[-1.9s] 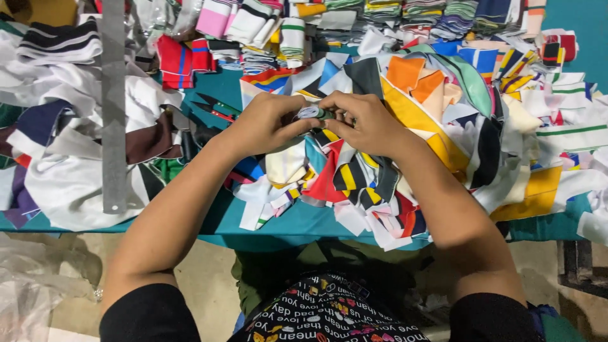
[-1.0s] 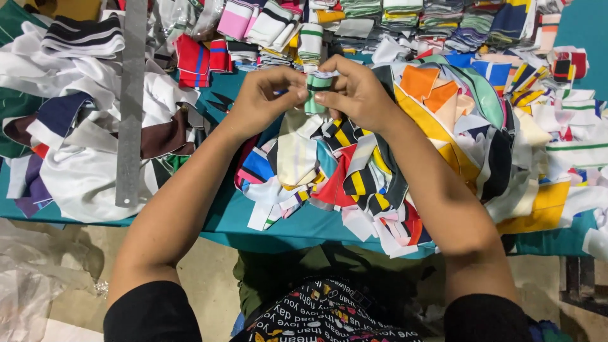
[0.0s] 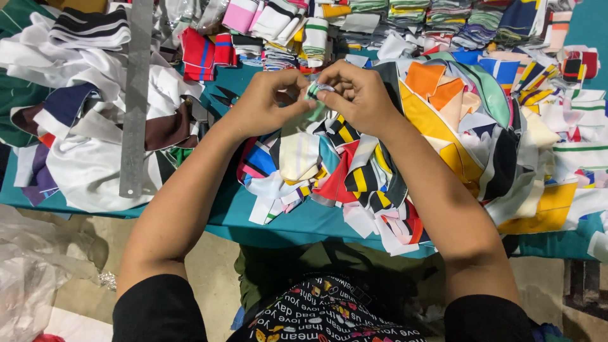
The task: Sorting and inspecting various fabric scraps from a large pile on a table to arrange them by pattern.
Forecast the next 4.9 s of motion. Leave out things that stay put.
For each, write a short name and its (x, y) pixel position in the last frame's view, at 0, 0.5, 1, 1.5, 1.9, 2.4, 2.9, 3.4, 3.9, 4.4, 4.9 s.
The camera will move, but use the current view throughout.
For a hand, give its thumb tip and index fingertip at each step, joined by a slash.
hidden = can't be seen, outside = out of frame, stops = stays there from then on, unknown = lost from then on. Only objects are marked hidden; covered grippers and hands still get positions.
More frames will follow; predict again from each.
folded mint green striped fabric: (316, 93) (311, 90) (211, 31) (209, 35) (224, 44) stops
red fabric strip with blue stripe: (204, 55) (204, 55) (204, 55) (204, 55) (204, 55) (204, 55) (204, 55) (204, 55) (204, 55) (140, 32) outside
left hand: (316, 101)/(306, 101) (301, 93)/(307, 91) (205, 29)/(200, 40) (205, 37)/(197, 34) (216, 39)/(216, 45) (219, 39)/(215, 43) (223, 37)/(223, 35) (229, 51)/(213, 21) (186, 71)/(189, 66) (203, 56)/(180, 49) (187, 45)/(180, 40)
right hand: (317, 94)/(318, 87) (316, 94)/(314, 80) (321, 92)/(317, 85) (321, 92)/(318, 89) (320, 94)/(318, 91) (319, 96)/(318, 92) (320, 95)/(318, 92) (320, 95)/(318, 93) (307, 108)/(305, 94) (238, 93)/(224, 88) (241, 80)/(231, 58)

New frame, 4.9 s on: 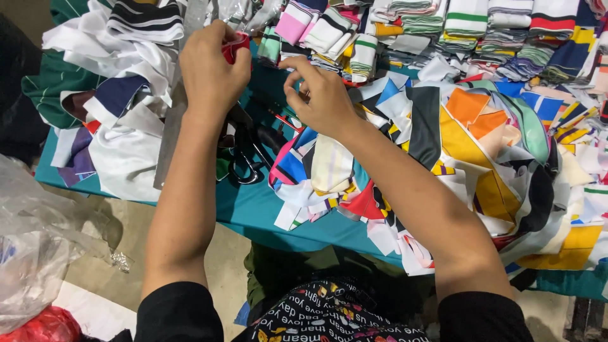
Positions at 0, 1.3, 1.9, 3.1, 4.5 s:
red fabric strip with blue stripe: hidden (409, 135) (466, 122) (454, 137) (448, 140)
left hand: (239, 49)/(233, 43) (384, 136)/(387, 137) (401, 122)/(411, 113) (388, 131)/(407, 118) (382, 120)/(395, 122)
right hand: (287, 89)/(281, 67) (403, 117)/(412, 93) (405, 132)/(415, 120) (425, 105)/(419, 107) (401, 127)/(401, 128)

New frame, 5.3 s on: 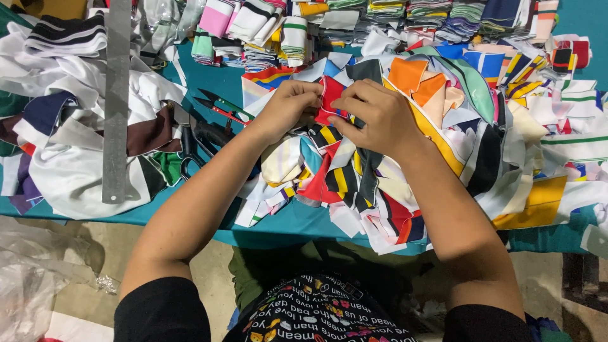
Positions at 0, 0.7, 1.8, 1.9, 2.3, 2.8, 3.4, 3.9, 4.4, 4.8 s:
red fabric strip with blue stripe: (331, 101) (330, 102) (327, 103) (328, 105) (356, 76) (353, 80) (348, 89) (343, 91) (366, 73) (358, 107)
left hand: (319, 101)/(337, 97) (323, 89)/(334, 97) (324, 81)/(330, 101) (323, 85)/(333, 94) (321, 89)/(324, 94) (315, 87)/(319, 83) (311, 93)/(317, 87) (303, 91)/(313, 81) (319, 92)/(322, 84) (340, 118)/(347, 109)
right hand: (330, 117)/(333, 108) (338, 102)/(339, 101) (330, 106)/(333, 103) (340, 98)/(341, 93) (413, 52)/(415, 32) (386, 70)/(390, 66) (370, 89)/(373, 75) (381, 91)/(374, 86) (418, 49)/(421, 45) (375, 68)/(375, 61)

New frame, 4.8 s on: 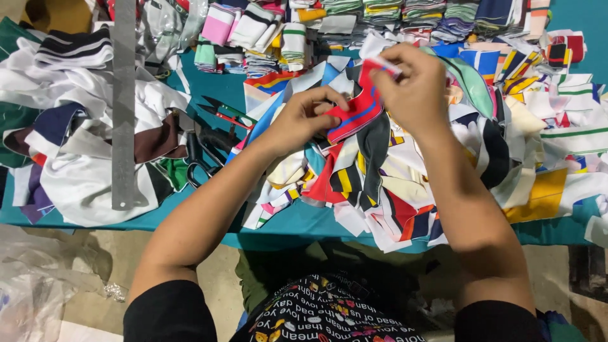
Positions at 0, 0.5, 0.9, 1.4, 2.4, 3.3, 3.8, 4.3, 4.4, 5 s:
red fabric strip with blue stripe: (359, 107) (325, 120) (340, 115) (329, 112) (333, 111) (334, 113) (334, 115) (336, 112) stops
left hand: (341, 118)/(348, 110) (332, 88)/(338, 110) (335, 107)/(345, 111) (320, 115)/(342, 102) (317, 112)/(335, 98) (325, 114)/(342, 100) (324, 112)/(342, 100) (330, 107)/(342, 101) (331, 108)/(342, 102) (336, 101)/(343, 98)
right hand: (374, 69)/(374, 62) (329, 118)/(325, 113) (373, 84)/(358, 56) (332, 113)/(335, 115) (341, 105)/(339, 111) (338, 108)/(338, 115) (341, 107)/(337, 114) (345, 101)/(339, 107) (342, 103)/(340, 110) (348, 103)/(346, 106)

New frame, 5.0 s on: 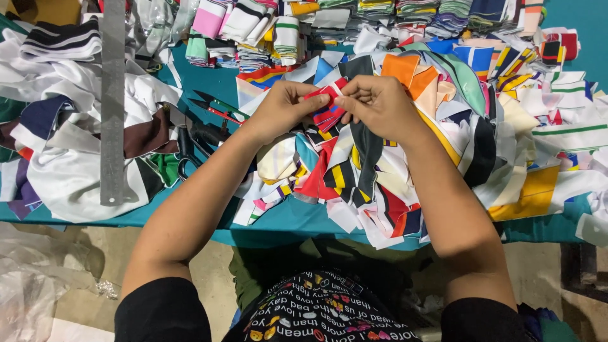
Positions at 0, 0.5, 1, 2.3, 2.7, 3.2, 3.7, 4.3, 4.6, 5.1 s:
red fabric strip with blue stripe: (328, 105) (353, 87) (349, 98) (383, 133) (376, 133) (379, 132) (385, 136) (383, 141) (368, 137) (365, 136)
left hand: (329, 98)/(336, 95) (305, 90)/(306, 92) (290, 84)/(290, 92) (262, 121)/(266, 114) (265, 124)/(264, 127) (265, 125)/(256, 126) (277, 127)/(268, 117) (262, 130)/(254, 131) (250, 132)/(241, 134) (255, 140)/(248, 127)
right hand: (341, 100)/(338, 103) (417, 68)/(416, 75) (431, 74)/(439, 52) (504, 130)/(498, 138) (499, 130)/(498, 118) (505, 121)/(494, 132) (504, 125)/(497, 120) (516, 126)/(516, 91) (486, 127)/(484, 130) (482, 111)/(473, 120)

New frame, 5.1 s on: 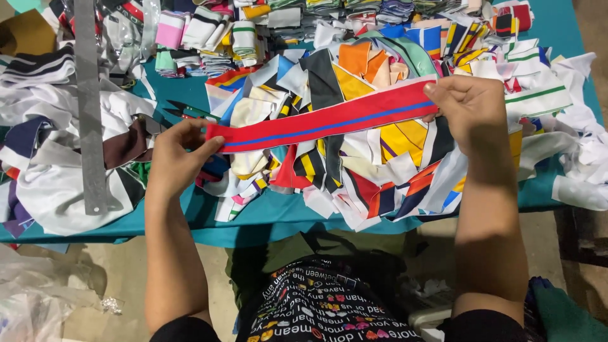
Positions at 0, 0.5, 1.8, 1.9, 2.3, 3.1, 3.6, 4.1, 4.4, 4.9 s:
red fabric strip with blue stripe: (324, 122) (336, 119) (334, 122) (335, 120) (346, 109) (373, 105) (373, 104) (372, 102) (370, 102) (383, 100)
left hand: (222, 138)/(216, 127) (366, 116)/(376, 97) (371, 112)/(368, 118) (354, 112)/(352, 117) (282, 118)/(287, 117) (273, 119)/(280, 117) (271, 119)/(277, 109) (267, 117)/(278, 100) (261, 111)/(270, 98) (263, 121)/(269, 112)
right hand: (428, 84)/(423, 95) (418, 95)/(412, 106) (438, 90)/(431, 90) (438, 89)/(433, 91) (452, 82)/(448, 81) (488, 72)/(483, 72) (486, 75)/(481, 73) (481, 76)/(477, 76) (482, 75)/(477, 75) (511, 60)/(504, 55)

